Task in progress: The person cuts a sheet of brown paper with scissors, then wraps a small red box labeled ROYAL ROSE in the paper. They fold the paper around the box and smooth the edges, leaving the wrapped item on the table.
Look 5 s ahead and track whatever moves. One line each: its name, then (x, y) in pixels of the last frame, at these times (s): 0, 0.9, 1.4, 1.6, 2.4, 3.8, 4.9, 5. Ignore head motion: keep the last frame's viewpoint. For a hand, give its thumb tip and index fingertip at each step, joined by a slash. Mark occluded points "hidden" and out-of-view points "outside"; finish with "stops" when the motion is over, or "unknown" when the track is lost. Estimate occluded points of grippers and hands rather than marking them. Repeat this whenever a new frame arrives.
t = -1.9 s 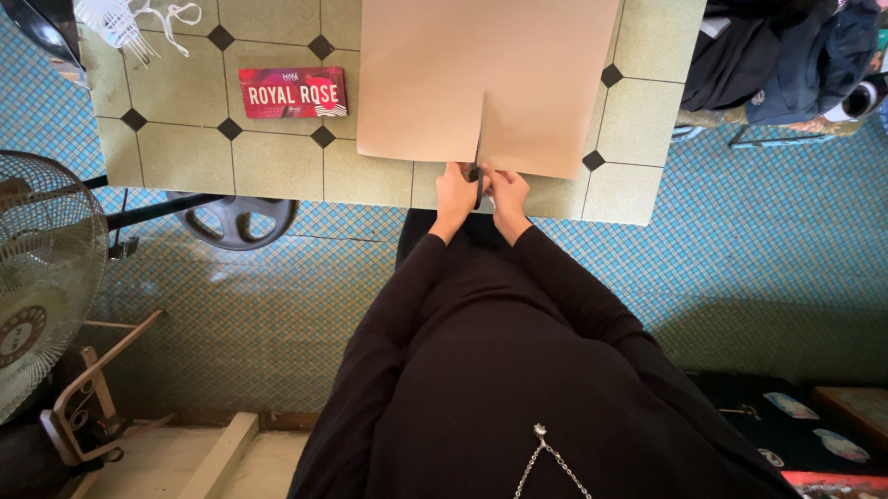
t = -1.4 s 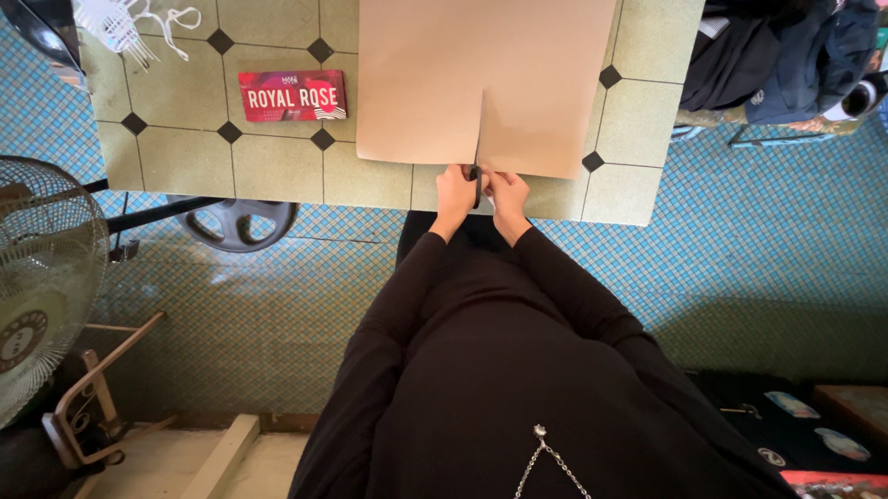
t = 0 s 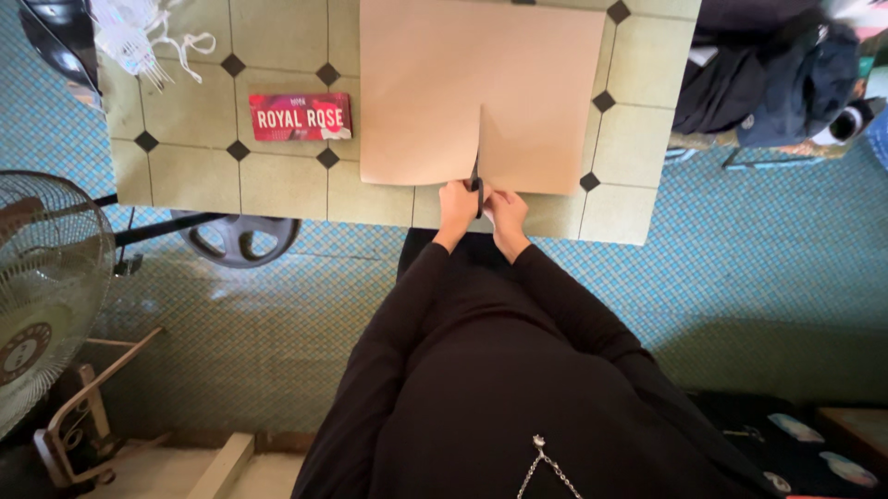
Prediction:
black-handled scissors: (476, 175) (478, 169) (478, 167) (479, 166) (478, 160) (481, 152) (479, 145) (479, 145)
left hand: (486, 185)/(472, 190) (489, 180)/(472, 187) (487, 179)/(475, 185) (487, 180)/(474, 187) (484, 170)/(474, 176) (489, 168)/(474, 174) stops

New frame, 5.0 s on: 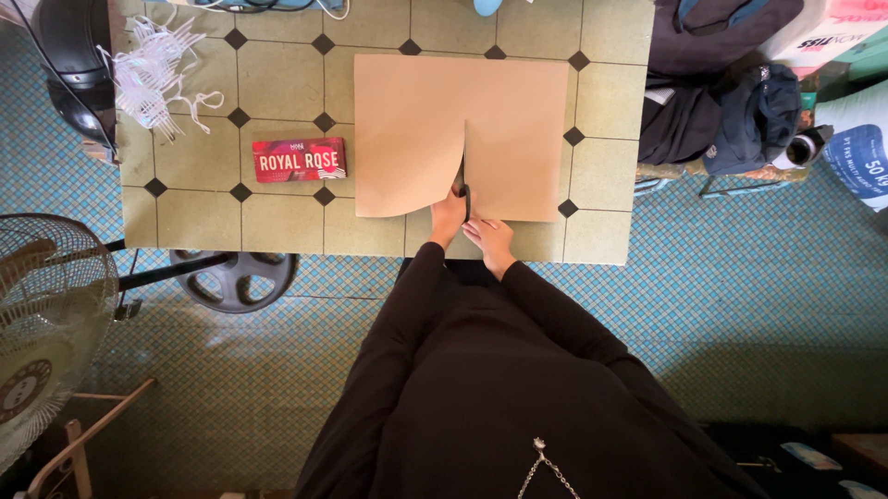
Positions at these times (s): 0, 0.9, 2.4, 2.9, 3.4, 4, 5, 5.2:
black-handled scissors: (462, 177) (463, 171) (463, 163) (463, 155) (463, 153) (463, 151) (463, 144) (463, 143)
left hand: (472, 193)/(456, 201) (473, 184)/(457, 191) (474, 175)/(457, 177) (475, 171)/(457, 170) (476, 162)/(457, 165) (475, 162)/(456, 163) (472, 158)/(455, 156) (473, 154)/(455, 157)

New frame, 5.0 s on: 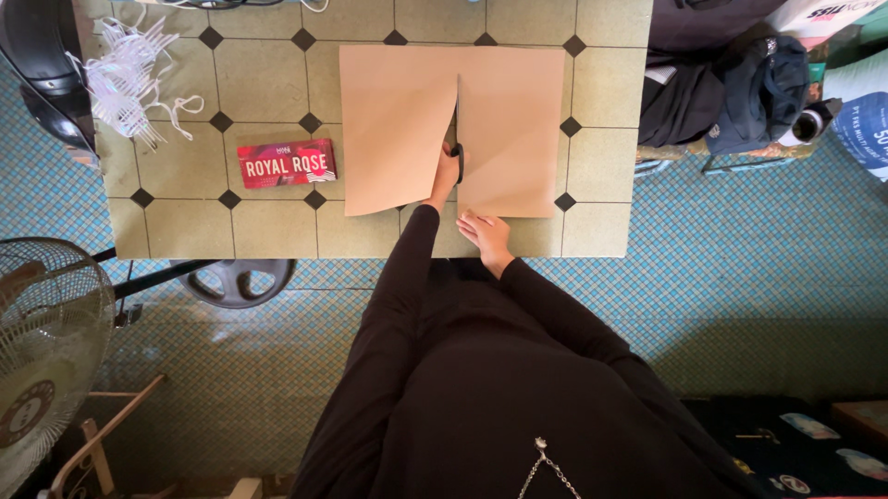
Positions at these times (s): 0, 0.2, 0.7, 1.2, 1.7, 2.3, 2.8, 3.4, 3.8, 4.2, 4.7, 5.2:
black-handled scissors: (457, 137) (457, 137) (456, 132) (456, 128) (458, 128) (459, 123) (459, 117) (460, 115) (459, 116) (460, 118) (478, 143) (503, 166)
brown paper half sheet: (509, 132) (509, 133) (508, 134) (509, 135) (509, 135) (511, 136) (510, 135) (510, 136) (511, 137) (512, 135) (560, 118) (591, 105)
left hand: (466, 152)/(448, 151) (467, 148)/(448, 151) (466, 145)/(446, 144) (464, 133)/(447, 142) (468, 131)/(449, 138) (474, 128)/(453, 133) (469, 127)/(451, 130) (470, 125)/(450, 127) (471, 125)/(452, 127) (469, 127)/(450, 125) (495, 156)/(469, 152) (508, 184)/(496, 177)
right hand: (466, 214)/(464, 214) (466, 214)/(464, 215) (467, 215)/(465, 215) (467, 215)/(464, 217) (467, 216)/(465, 217) (467, 216)/(466, 217) (467, 216)/(465, 218) (468, 217)/(466, 219) (468, 217)/(466, 218) (468, 216)/(466, 217) (509, 195)/(508, 195) (549, 187)/(549, 184)

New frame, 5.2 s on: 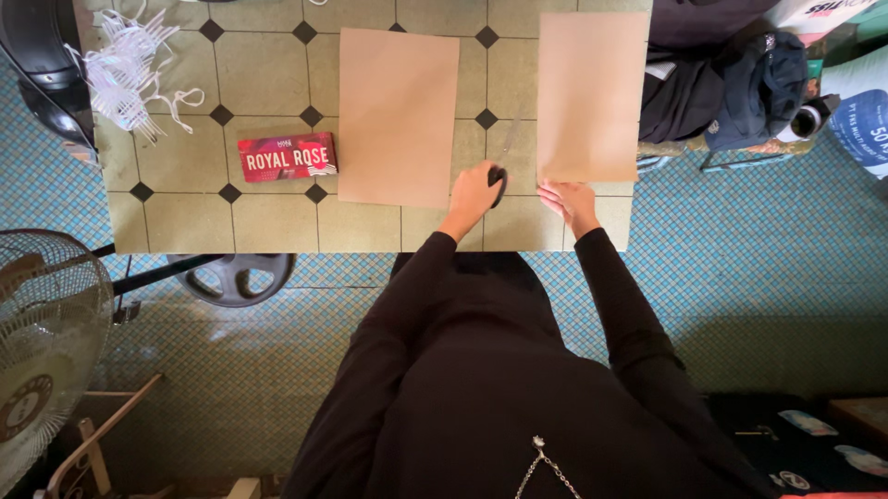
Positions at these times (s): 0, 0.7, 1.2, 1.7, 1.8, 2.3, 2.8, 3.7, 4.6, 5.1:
black-handled scissors: (502, 159) (562, 143) (573, 138) (568, 144) (568, 147) (563, 152) stops
red ROYAL ROSE box: (287, 157) (287, 157) (287, 157) (287, 157) (287, 157) (287, 157) (287, 157) (280, 156) (415, 170) (415, 173)
left hand: (507, 176)/(495, 170) (551, 151)/(547, 147) (572, 163)/(564, 143) (575, 168)/(555, 145) (576, 162)/(562, 150) (393, 163)/(390, 142) (391, 184)/(377, 160) (275, 173)/(268, 134) (404, 197)/(408, 150) (379, 195)/(375, 146)
right hand: (549, 180)/(548, 178) (559, 194)/(554, 192) (584, 184)/(595, 171) (595, 186)/(594, 175) (598, 185)/(592, 175) (504, 178)/(496, 162) (436, 215)/(424, 197) (443, 209)/(434, 198) (445, 208)/(450, 197) (442, 205)/(448, 166)

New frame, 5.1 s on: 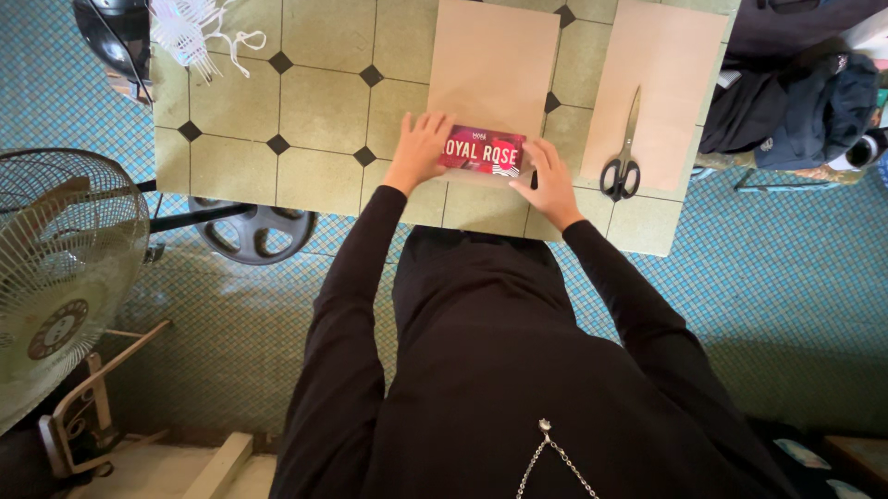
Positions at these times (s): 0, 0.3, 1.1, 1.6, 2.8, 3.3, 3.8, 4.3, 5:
left hand: (443, 168)/(450, 117) (431, 165)/(441, 111) (432, 166)/(445, 125) (442, 169)/(445, 126) (458, 163)/(467, 119) (460, 162)/(465, 118) (462, 160)/(468, 117) (475, 171)/(479, 123) (467, 161)/(466, 154)
right hand: (512, 185)/(527, 146) (512, 185)/(526, 122) (516, 184)/(524, 130) (515, 184)/(519, 136) (503, 170)/(507, 123) (498, 190)/(495, 162) (496, 186)/(499, 175) (496, 174)/(500, 172) (501, 169)/(507, 160)

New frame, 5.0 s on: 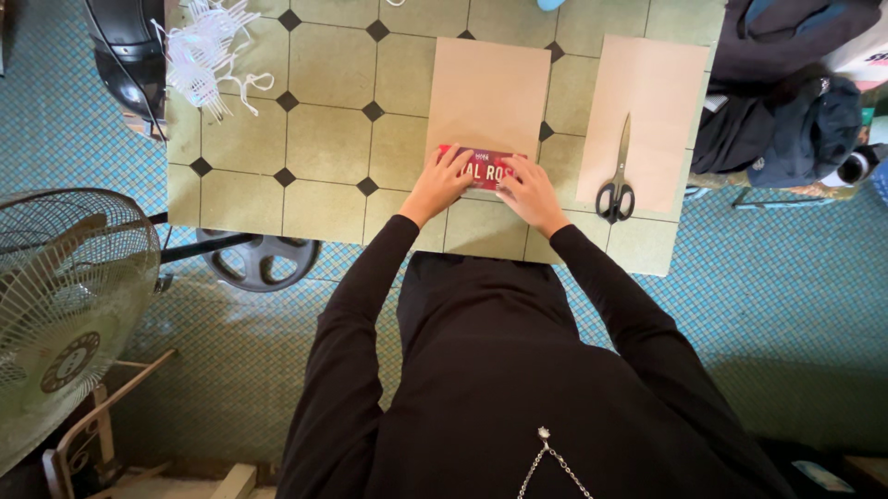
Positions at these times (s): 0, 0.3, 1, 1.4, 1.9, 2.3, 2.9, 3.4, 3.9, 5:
right hand: (499, 193)/(505, 185) (506, 191)/(514, 179) (508, 188)/(512, 181) (507, 191)/(505, 171) (500, 199)/(495, 163) (500, 201)/(496, 162) (498, 198)/(494, 162) (496, 191)/(499, 165) (497, 190)/(500, 166) (506, 187)/(491, 161)

